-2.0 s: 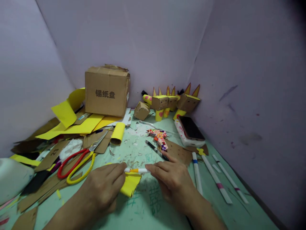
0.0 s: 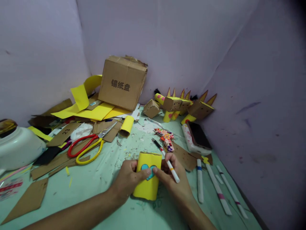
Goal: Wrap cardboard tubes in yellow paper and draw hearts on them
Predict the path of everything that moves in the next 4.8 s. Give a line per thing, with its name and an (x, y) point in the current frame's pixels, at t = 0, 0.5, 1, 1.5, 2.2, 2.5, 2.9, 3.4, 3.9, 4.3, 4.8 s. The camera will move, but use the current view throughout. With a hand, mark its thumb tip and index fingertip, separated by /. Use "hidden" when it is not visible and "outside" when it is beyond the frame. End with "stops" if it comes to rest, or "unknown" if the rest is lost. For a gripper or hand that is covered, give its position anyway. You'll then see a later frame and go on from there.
white marker with orange band: (170, 165) (169, 166) (182, 169) (174, 171) (171, 173) (172, 172) (173, 170) (173, 169) (174, 170) (173, 172) (174, 170)
white marker cap: (176, 178) (175, 179) (204, 179) (195, 175) (190, 177) (191, 174) (192, 173) (192, 172) (193, 175) (190, 176) (192, 174)
right hand: (154, 168)/(165, 163) (155, 165)/(165, 164) (169, 164)/(168, 164) (155, 168)/(155, 168) (152, 172)/(151, 172) (152, 171)/(152, 171) (154, 168)/(153, 170) (154, 165)/(154, 167) (156, 167)/(155, 169) (155, 168)/(154, 170) (157, 166)/(156, 170)

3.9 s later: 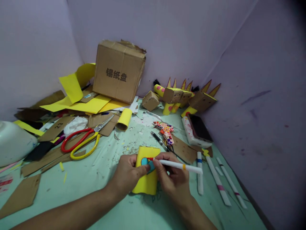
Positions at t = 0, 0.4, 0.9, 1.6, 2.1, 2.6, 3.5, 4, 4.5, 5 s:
white marker with orange band: (174, 164) (172, 166) (174, 164) (175, 162) (178, 161) (183, 166) (177, 168) (174, 168) (176, 164) (181, 161)
white marker cap: (194, 169) (191, 170) (194, 168) (194, 166) (198, 166) (205, 176) (196, 177) (194, 170) (196, 165) (201, 163)
flattened yellow-wrapped cardboard tube: (146, 171) (145, 167) (145, 166) (145, 168) (144, 167) (143, 165) (143, 164) (143, 163) (143, 163) (144, 166)
blue heart cutout: (148, 165) (146, 162) (146, 161) (147, 162) (147, 161) (145, 159) (145, 157) (144, 157) (145, 157) (145, 159)
left hand: (155, 165)/(149, 167) (153, 162)/(147, 166) (153, 162)/(147, 165) (152, 163)/(146, 166) (151, 162)/(146, 165) (150, 160)/(147, 162) (150, 158)/(147, 159) (150, 158)/(146, 159) (150, 159)/(146, 160) (152, 162)/(147, 161)
right hand: (154, 161)/(154, 163) (154, 163)/(153, 165) (156, 161)/(154, 164) (156, 159)/(156, 161) (159, 157)/(158, 159) (162, 158)/(161, 160) (160, 161)/(157, 163) (155, 165)/(154, 169) (157, 162)/(156, 165) (162, 157)/(162, 160)

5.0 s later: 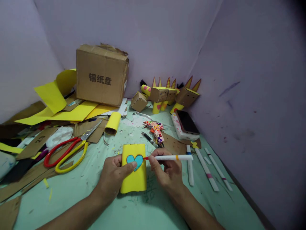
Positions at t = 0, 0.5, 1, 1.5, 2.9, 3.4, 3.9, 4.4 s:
white marker with orange band: (168, 158) (170, 161) (158, 165) (168, 161) (158, 158) (166, 157) (163, 159) (166, 168)
white marker cap: (185, 157) (190, 160) (174, 163) (187, 161) (167, 167) (177, 165) (173, 170) (185, 169)
flattened yellow-wrapped cardboard tube: (134, 168) (133, 165) (132, 166) (132, 165) (137, 174) (141, 162) (138, 163) (138, 169)
blue heart cutout: (135, 162) (134, 158) (134, 159) (134, 159) (137, 169) (143, 158) (139, 160) (140, 165)
left hand: (140, 163)/(138, 162) (139, 160)/(137, 159) (138, 160)/(136, 162) (138, 160)/(136, 160) (142, 169)/(141, 170) (143, 172)/(144, 162) (140, 166)/(137, 168) (143, 171)/(137, 174)
right hand: (151, 157)/(150, 160) (151, 159)/(150, 163) (141, 167)/(140, 171) (148, 161)/(148, 164) (141, 166)/(147, 149) (146, 158)/(152, 148) (148, 155)/(154, 147) (148, 165)/(146, 171)

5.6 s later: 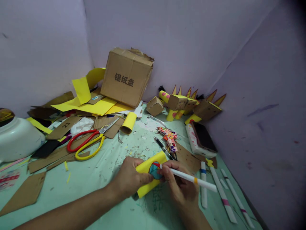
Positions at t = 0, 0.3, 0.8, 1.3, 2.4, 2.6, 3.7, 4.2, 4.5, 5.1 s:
white marker with orange band: (185, 176) (186, 175) (183, 178) (177, 180) (183, 168) (174, 172) (173, 170) (173, 172) stops
white marker cap: (207, 185) (209, 186) (205, 190) (198, 186) (197, 179) (187, 184) (181, 184) (182, 186) stops
flattened yellow-wrapped cardboard tube: (152, 174) (152, 173) (151, 173) (151, 172) (155, 169) (149, 176) (145, 175) (146, 176) stops
blue heart cutout: (155, 171) (155, 170) (154, 170) (153, 168) (156, 165) (150, 169) stops
left hand: (156, 177)/(148, 178) (155, 176)/(149, 178) (158, 175)/(147, 177) (158, 174)/(147, 177) (161, 179)/(157, 170) (160, 177)/(157, 168) (155, 172)/(152, 167) stops
right hand: (164, 167)/(160, 170) (165, 166)/(162, 169) (162, 168)/(158, 171) (158, 172)/(155, 176) (161, 167)/(165, 157) (156, 172)/(159, 161) (156, 169)/(161, 158) (153, 172)/(161, 161) stops

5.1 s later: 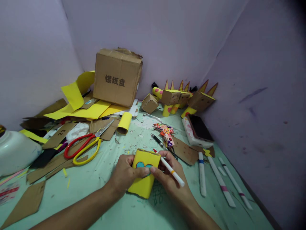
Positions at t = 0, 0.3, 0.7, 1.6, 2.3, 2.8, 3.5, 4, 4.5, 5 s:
white marker with orange band: (169, 167) (169, 167) (181, 162) (176, 164) (178, 170) (176, 174) (173, 174) (169, 171) (176, 168) (166, 171)
white marker cap: (179, 180) (179, 179) (203, 162) (195, 165) (196, 176) (192, 182) (189, 178) (185, 172) (194, 169) (181, 171)
left hand: (153, 170)/(150, 166) (152, 170)/(150, 165) (154, 170)/(151, 166) (153, 170)/(150, 166) (153, 166)/(149, 162) stops
right hand: (150, 169)/(157, 158) (148, 170)/(156, 159) (170, 159)/(163, 158) (161, 163)/(156, 163) (162, 167)/(157, 165) (161, 170)/(155, 169) (159, 172)/(153, 175) (157, 172)/(152, 172) (162, 167)/(157, 167) (154, 172)/(149, 173)

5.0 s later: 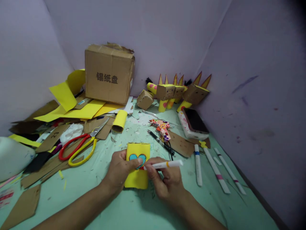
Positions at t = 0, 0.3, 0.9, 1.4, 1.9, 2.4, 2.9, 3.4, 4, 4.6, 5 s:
white marker with orange band: (161, 165) (159, 165) (163, 162) (159, 165) (171, 159) (169, 156) (158, 153) (171, 150) (172, 147) (172, 145) (159, 161)
white marker cap: (175, 164) (173, 163) (179, 159) (173, 163) (181, 175) (177, 170) (162, 164) (175, 160) (175, 157) (173, 156) (167, 173)
flattened yellow-wrapped cardboard tube: (137, 166) (137, 166) (137, 166) (137, 166) (139, 161) (137, 161) (141, 154) (153, 142) (155, 140) (159, 142) (139, 154)
blue heart cutout: (138, 160) (138, 160) (138, 159) (138, 159) (139, 156) (133, 158) (134, 182) (134, 182) (140, 159) (216, 160) (216, 160)
left hand: (147, 160)/(143, 158) (146, 161)/(142, 159) (146, 160)/(143, 157) (146, 160)/(142, 158) (147, 157)/(143, 151) (137, 143)/(140, 146) (138, 145)/(142, 140) (137, 165)/(137, 157) (144, 165)/(140, 174) (208, 114)/(200, 83) (150, 164)/(147, 148)
right hand: (150, 167)/(144, 168) (148, 168)/(142, 169) (151, 165)/(146, 167) (147, 168)/(143, 170) (157, 152)/(158, 145) (156, 153)/(158, 146) (146, 164)/(152, 145) (155, 153)/(163, 139) (156, 149)/(164, 139) (159, 148)/(167, 136) (143, 164)/(151, 150)

